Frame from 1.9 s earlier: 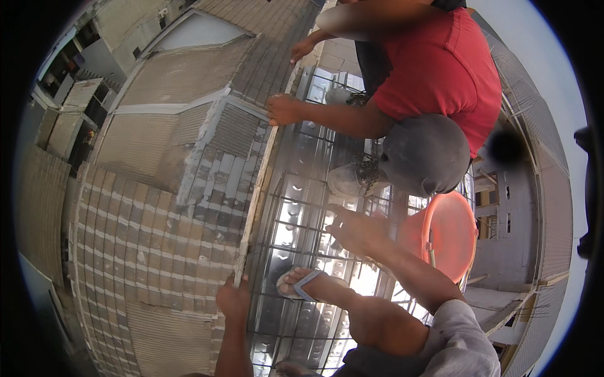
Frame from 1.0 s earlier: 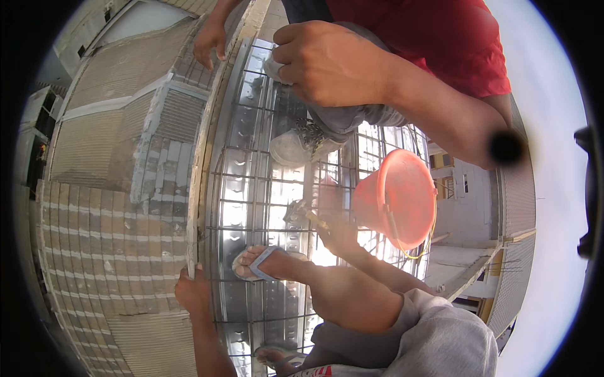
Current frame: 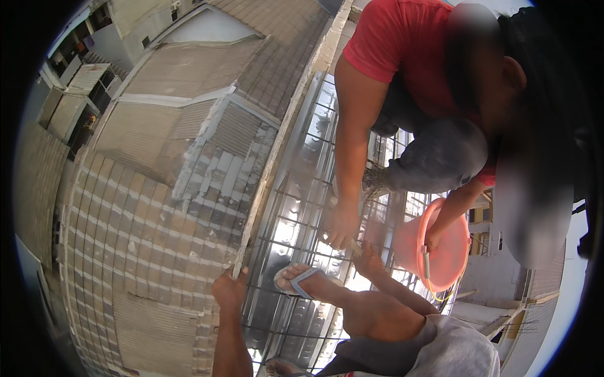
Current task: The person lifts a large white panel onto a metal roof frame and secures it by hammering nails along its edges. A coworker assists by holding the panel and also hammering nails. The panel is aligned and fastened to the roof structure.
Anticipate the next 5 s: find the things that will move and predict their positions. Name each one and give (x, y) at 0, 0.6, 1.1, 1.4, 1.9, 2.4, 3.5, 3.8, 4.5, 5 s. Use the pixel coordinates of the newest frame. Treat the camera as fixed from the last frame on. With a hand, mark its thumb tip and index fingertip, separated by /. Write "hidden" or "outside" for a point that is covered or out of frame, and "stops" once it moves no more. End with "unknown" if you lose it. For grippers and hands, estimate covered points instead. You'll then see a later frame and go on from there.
claw hammer with yellow handle: (353, 246) (357, 244) (291, 122) stops
left hand: (245, 270)/(232, 272) (249, 272)/(236, 270) (251, 271)/(238, 269) (251, 270)/(237, 268) (254, 271)/(239, 269) (255, 272)/(242, 270) (250, 270)/(236, 269) (252, 271)/(237, 269) (256, 273)/(241, 272) (257, 276)/(242, 272)
right hand: (355, 258)/(364, 245) (364, 257)/(373, 246) (323, 251)/(326, 241) (318, 260)/(323, 250) (313, 260)/(317, 250) (274, 254)/(277, 248) (216, 240)/(216, 232) (222, 206)/(229, 193) (268, 166)/(271, 155) (277, 109)/(282, 98)

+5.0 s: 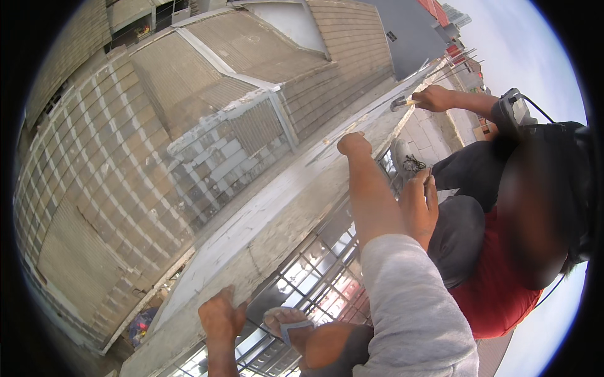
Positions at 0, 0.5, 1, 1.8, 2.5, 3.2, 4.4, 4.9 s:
right hand: (345, 144)/(352, 136) (250, 220)/(254, 205) (253, 234)/(261, 220) (250, 242)/(257, 226) stops

